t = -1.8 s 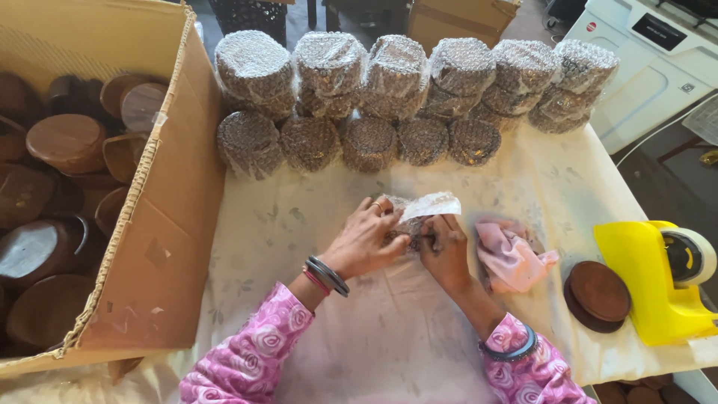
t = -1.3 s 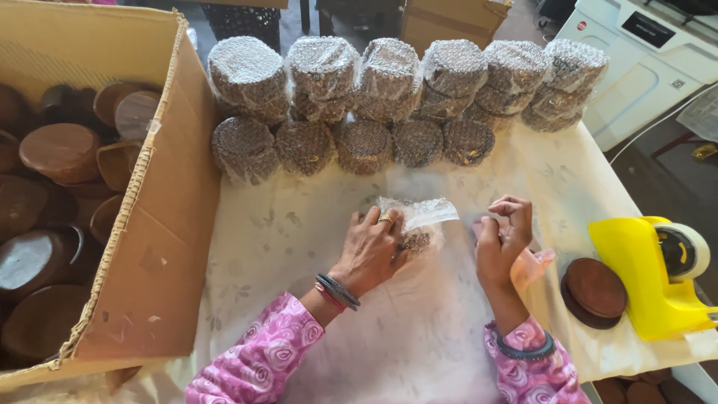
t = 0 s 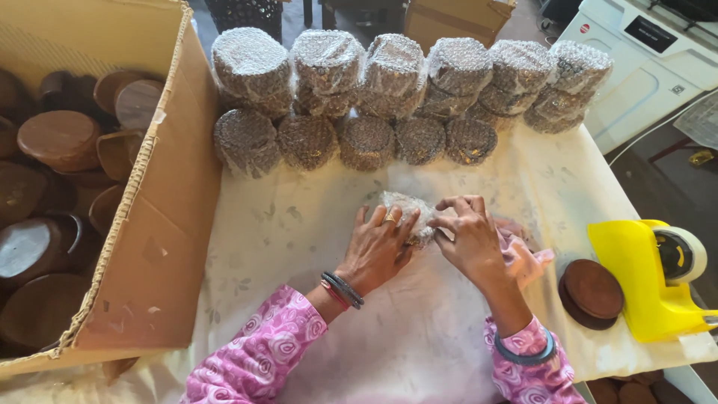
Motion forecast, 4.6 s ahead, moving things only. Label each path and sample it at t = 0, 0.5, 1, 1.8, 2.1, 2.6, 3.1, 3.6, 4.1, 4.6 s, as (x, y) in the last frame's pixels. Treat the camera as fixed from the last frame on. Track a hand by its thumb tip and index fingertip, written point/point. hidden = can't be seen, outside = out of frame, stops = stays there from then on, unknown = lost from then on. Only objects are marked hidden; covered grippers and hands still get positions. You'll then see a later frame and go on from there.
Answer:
left hand: (410, 250)/(413, 208) (408, 251)/(415, 210) (407, 247)/(421, 218) (401, 249)/(426, 219) (402, 251)/(427, 221) (401, 250)/(424, 220) (410, 261)/(419, 210) (407, 258)/(414, 217) (413, 263)/(425, 220) (410, 261)/(419, 222)
right hand: (439, 232)/(432, 222) (428, 234)/(424, 213) (466, 224)/(465, 199) (449, 227)/(448, 206) (446, 252)/(442, 199) (437, 229)/(441, 216) (435, 233)/(426, 217) (435, 228)/(429, 213) (428, 229)/(424, 207) (429, 226)/(427, 202)

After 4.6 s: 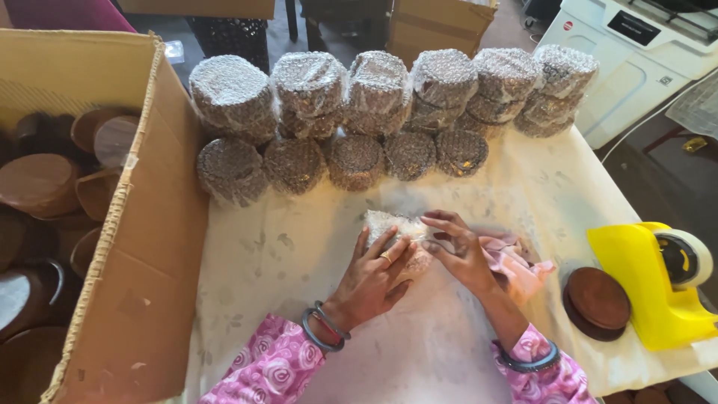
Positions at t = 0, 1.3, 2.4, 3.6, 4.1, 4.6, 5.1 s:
left hand: (407, 286)/(413, 245) (413, 285)/(419, 253) (402, 271)/(416, 253) (401, 271)/(416, 253) (397, 271)/(413, 250) (370, 220)/(367, 202) (382, 231)/(378, 227)
right hand: (425, 247)/(420, 222) (424, 250)/(416, 233) outside (583, 259)/(578, 247) (410, 238)/(410, 215) stops

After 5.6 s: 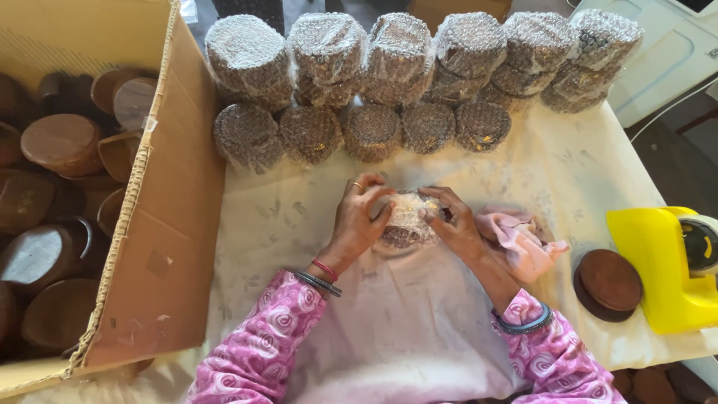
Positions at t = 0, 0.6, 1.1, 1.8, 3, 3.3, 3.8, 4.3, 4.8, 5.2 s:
left hand: (391, 201)/(389, 188) (397, 206)/(393, 193) (398, 216)/(404, 204) (382, 236)/(388, 206) (405, 228)/(401, 199) (416, 240)/(413, 210) (418, 245)/(410, 210) (411, 252)/(410, 209) (396, 246)/(402, 206) (410, 246)/(404, 207)
right hand: (423, 213)/(421, 192) (420, 215)/(418, 196) (422, 215)/(418, 195) (420, 214)/(416, 196) (420, 217)/(419, 190) (436, 205)/(427, 186) (431, 232)/(421, 212) (421, 226)/(423, 212) (415, 225)/(417, 206) (412, 224)/(417, 211)

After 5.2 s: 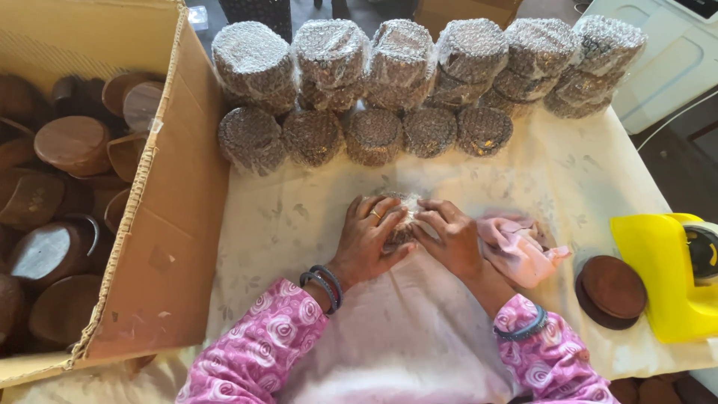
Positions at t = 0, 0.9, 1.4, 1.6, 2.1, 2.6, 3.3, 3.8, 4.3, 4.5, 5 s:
left hand: (410, 249)/(405, 211) (410, 249)/(406, 219) (398, 241)/(408, 216) (395, 244)/(406, 214) (399, 245)/(405, 215) (390, 244)/(404, 208) (382, 242)/(401, 210) (395, 244)/(399, 211) (395, 226)/(398, 215) (394, 224)/(397, 210) (398, 227)/(391, 192)
right hand: (413, 228)/(418, 215) (419, 227)/(429, 192) (416, 227)/(424, 196) (415, 226)/(421, 195) (415, 227)/(418, 204) (418, 241)/(414, 200) (414, 239)/(415, 199) (412, 225)/(415, 207) (408, 227)/(410, 203) (406, 227)/(411, 201) (405, 228)/(403, 205)

